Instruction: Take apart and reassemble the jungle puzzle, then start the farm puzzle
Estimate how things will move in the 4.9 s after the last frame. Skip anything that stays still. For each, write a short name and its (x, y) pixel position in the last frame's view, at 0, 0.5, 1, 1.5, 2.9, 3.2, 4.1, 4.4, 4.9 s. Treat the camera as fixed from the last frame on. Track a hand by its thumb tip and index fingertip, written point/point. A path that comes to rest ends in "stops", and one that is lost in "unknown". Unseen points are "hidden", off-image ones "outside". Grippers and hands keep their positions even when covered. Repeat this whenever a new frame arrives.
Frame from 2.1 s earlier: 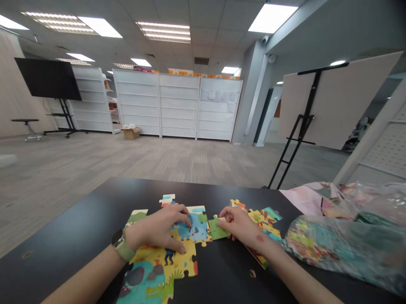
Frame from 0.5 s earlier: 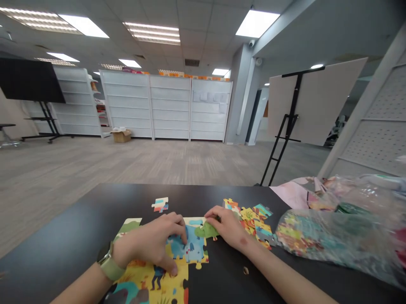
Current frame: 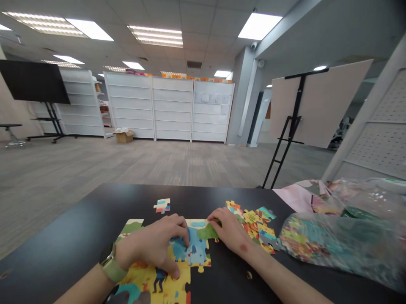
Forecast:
green corner puzzle piece: (211, 231) (221, 219) stops
cream and green puzzle piece: (232, 205) (232, 205) (232, 205) (237, 210) (175, 211) (161, 212) (159, 220) stops
left hand: (178, 282)/(186, 249) (179, 282)/(188, 246) (177, 268)/(186, 240) (178, 257)/(184, 231) (174, 206)/(175, 204) (158, 208)/(161, 209) (157, 214)/(165, 207) (158, 204)/(165, 202) (159, 205)/(160, 199)
right hand: (211, 220)/(208, 224) (228, 203)/(220, 202) (242, 218)/(239, 205) (242, 219)/(232, 208) (208, 215)/(207, 217) (207, 220)/(207, 221) (209, 235)/(204, 233) (206, 245)/(197, 233) (209, 246)/(198, 237)

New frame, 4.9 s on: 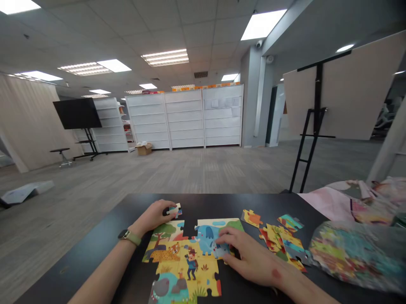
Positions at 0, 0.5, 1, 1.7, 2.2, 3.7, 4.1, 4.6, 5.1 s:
cloud and red hill puzzle piece: (175, 210) (192, 226) (191, 228) (179, 214) stops
orange lion body puzzle piece: (252, 218) (252, 218) (252, 218) (251, 217) (249, 216) (221, 254) (219, 280) stops
left hand: (176, 214)/(177, 207) (192, 232)/(195, 231) (189, 235)/(190, 234) (189, 234)/(193, 233) (185, 221)/(189, 221) (189, 234)/(190, 220) (180, 222)/(183, 212) stops
right hand: (226, 257)/(215, 246) (227, 259)/(215, 247) (227, 258)/(215, 247) (255, 212)/(249, 209) (254, 222)/(246, 210) (232, 276)/(224, 251) (242, 243)/(235, 233) (271, 241)/(262, 230) (276, 250)/(264, 236)

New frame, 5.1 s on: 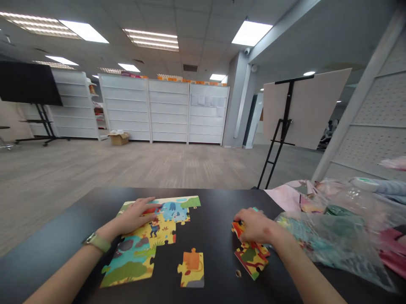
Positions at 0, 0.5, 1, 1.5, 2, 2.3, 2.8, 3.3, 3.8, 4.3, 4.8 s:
orange lion body puzzle piece: (192, 269) (192, 269) (192, 269) (198, 269) (201, 267) (201, 267) (200, 263) (208, 250) (209, 256) stops
orange grass puzzle piece: (239, 229) (226, 216) (204, 238) (205, 236) (206, 235) (194, 240) (181, 235) (190, 257) (190, 258) stops
left hand: (157, 215)/(162, 205) (162, 215)/(165, 205) (165, 220)/(169, 208) (193, 288)/(193, 247) (193, 261)/(196, 250) (192, 233)/(194, 217) (182, 230)/(184, 220) (185, 255)/(186, 245) (187, 257)/(187, 249) (191, 261)/(191, 247) (174, 231)/(181, 220)
right hand: (243, 237)/(235, 225) (222, 216)/(222, 213) (206, 236)/(204, 225) (207, 233)/(207, 223) (206, 229)/(208, 223) (199, 233)/(203, 225) (208, 287)/(194, 234) (211, 270)/(200, 243) (211, 270)/(204, 259) (211, 271)/(202, 255) (215, 266)/(202, 252)

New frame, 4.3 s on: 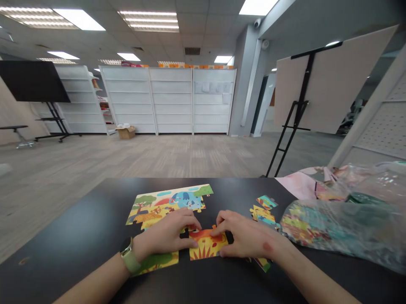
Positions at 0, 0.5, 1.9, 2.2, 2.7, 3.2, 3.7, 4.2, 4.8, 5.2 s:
orange lion body puzzle piece: (218, 242) (219, 242) (219, 237) (222, 243) (222, 243) (222, 243) (222, 243) (222, 243) (232, 256) (232, 240)
orange grass puzzle piece: (200, 245) (201, 247) (202, 244) (204, 249) (203, 250) (203, 250) (203, 250) (203, 250) (219, 249) (222, 252)
lion face puzzle piece: hidden hidden hidden hidden (263, 237) (259, 239) (244, 214) (205, 222) (204, 228) (200, 221)
left hand: (200, 248)/(200, 234) (182, 219)/(189, 209) (184, 225)/(189, 212) (180, 225)/(186, 211) (180, 221)/(183, 210) (179, 221)/(183, 209) (180, 224)/(185, 211) (188, 237)/(197, 216) (190, 240)/(200, 224) (184, 232)/(192, 218)
right hand: (220, 258)/(210, 242) (224, 253)/(211, 239) (223, 251)/(210, 237) (224, 257)/(211, 240) (279, 235)/(265, 223) (280, 258)/(251, 232) (241, 219)/(239, 217) (203, 215)/(205, 208) (216, 218)/(210, 216) (232, 262)/(215, 228)

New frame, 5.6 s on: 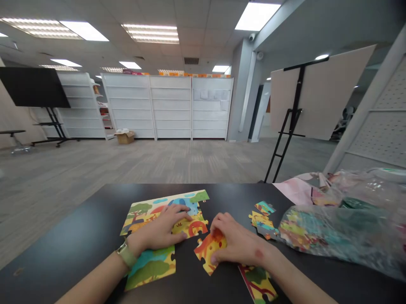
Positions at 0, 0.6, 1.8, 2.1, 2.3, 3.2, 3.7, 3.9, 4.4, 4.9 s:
orange lion body puzzle piece: (219, 241) (219, 244) (223, 239) (222, 238) (221, 238) (216, 254) stops
orange grass puzzle piece: (207, 256) (206, 251) (205, 247) (207, 247) (197, 262) stops
lion cub puzzle piece: hidden hidden hidden hidden hidden hidden hidden (260, 256) (260, 256) (249, 229)
tree branch puzzle piece: (258, 285) (258, 285) (258, 285) (258, 285) (258, 285) (259, 290) (227, 253) stops
blue, grey and yellow puzzle piece: (265, 228) (265, 228) (265, 228) (265, 228) (265, 228) (265, 228) (256, 242) (269, 266) (295, 267) (296, 262)
left hand: (186, 237)/(192, 224) (186, 236)/(192, 222) (192, 244)/(201, 239) (195, 245)/(200, 239) (195, 250)/(206, 237) (193, 272)/(204, 253) (191, 270)/(203, 253) (191, 269)/(203, 253) (191, 265)/(204, 252) (189, 239)/(194, 235)
right hand: (213, 266)/(213, 239) (209, 262)/(214, 235) (222, 235)/(209, 226) (222, 230)/(213, 224) (218, 231)/(211, 224) outside/(251, 273) (267, 252)/(255, 238) (278, 282)/(263, 262) (296, 282)/(280, 256) (254, 236)/(244, 222)

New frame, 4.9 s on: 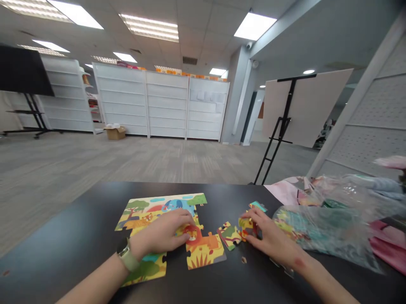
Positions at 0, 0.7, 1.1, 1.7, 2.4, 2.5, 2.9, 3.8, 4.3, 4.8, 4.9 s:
partly assembled jungle puzzle: (157, 216) (157, 216) (157, 216) (157, 216) (176, 237) (176, 240) (177, 248) (205, 243) stops
green corner puzzle piece: (200, 198) (200, 198) (200, 198) (200, 198) (202, 199) (204, 202) (206, 211) stops
cream and green puzzle piece: (143, 204) (143, 204) (143, 204) (143, 204) (145, 204) (147, 205) (151, 207) stops
cloud and red hill puzzle piece: (157, 204) (157, 204) (157, 204) (157, 204) (158, 203) (160, 203) (164, 206) (166, 209) stops
orange lion body puzzle piece: (215, 248) (215, 248) (215, 248) (215, 248) (214, 254) (214, 262) (212, 283) (215, 280) stops
orange grass puzzle piece: (198, 256) (198, 256) (198, 256) (198, 256) (195, 260) (193, 268) (189, 288) stops
lion face puzzle piece: (193, 234) (193, 234) (193, 234) (193, 234) (195, 236) (195, 241) (191, 256) stops
lion cub puzzle piece: (247, 226) (214, 223) (209, 228) (210, 228) (207, 230) (208, 235) (208, 253) stops
tree branch puzzle piece: (230, 235) hidden hidden (249, 221) (234, 214) (233, 217) (227, 221) (235, 218) (231, 221) (223, 229) (222, 229)
left hand: (191, 236)/(195, 232) (193, 241)/(199, 230) (197, 248)/(209, 231) (197, 237)/(205, 225) (183, 221)/(187, 214) (183, 223)/(188, 217) (185, 228)/(189, 228) (209, 214)/(211, 205) (211, 226)/(200, 222) (202, 259)/(208, 221) (203, 259)/(207, 224)
right hand: (250, 233)/(241, 220) (212, 219)/(209, 211) (208, 224)/(206, 214) (239, 230)/(234, 214) (225, 208)/(215, 202) (225, 210)/(214, 201) (221, 219)/(210, 203) (216, 213)/(212, 203) (217, 220)/(216, 215) (217, 223)/(214, 225) (217, 224)/(213, 226)

